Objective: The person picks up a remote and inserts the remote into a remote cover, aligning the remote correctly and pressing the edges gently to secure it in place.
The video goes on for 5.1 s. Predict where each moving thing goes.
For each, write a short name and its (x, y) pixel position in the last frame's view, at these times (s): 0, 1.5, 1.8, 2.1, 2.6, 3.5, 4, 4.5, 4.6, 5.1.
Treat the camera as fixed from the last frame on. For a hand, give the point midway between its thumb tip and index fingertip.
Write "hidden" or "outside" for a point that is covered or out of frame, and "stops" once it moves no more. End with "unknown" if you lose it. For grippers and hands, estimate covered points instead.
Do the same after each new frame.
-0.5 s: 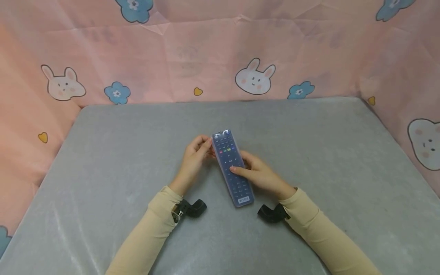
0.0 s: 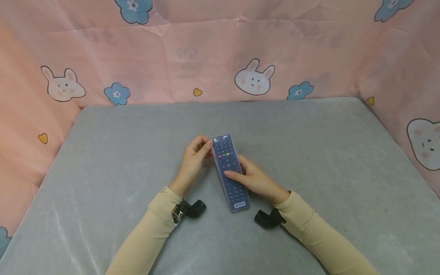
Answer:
blue remote in clear cover: (230, 173) (234, 177) (238, 181) (239, 181) (235, 181) (231, 177) (237, 158) (249, 149) (251, 147) (249, 142)
left hand: (219, 144) (227, 143) (235, 146) (238, 148) (235, 146) (232, 146) (236, 151) (246, 178) (247, 180) (250, 175)
right hand: (231, 162) (245, 151) (250, 150) (252, 149) (253, 149) (243, 153) (243, 154) (254, 143) stops

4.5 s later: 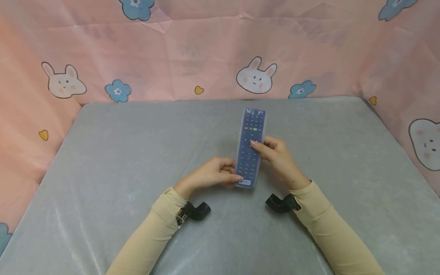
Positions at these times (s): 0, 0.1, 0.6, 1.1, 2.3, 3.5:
blue remote in clear cover: (250, 148) (252, 146) (251, 141) (253, 141) (235, 148) (231, 157)
left hand: (248, 176) (249, 178) (252, 174) (253, 177) (238, 162) (232, 166)
right hand: (256, 142) (257, 140) (255, 140) (258, 141) (245, 158) (243, 165)

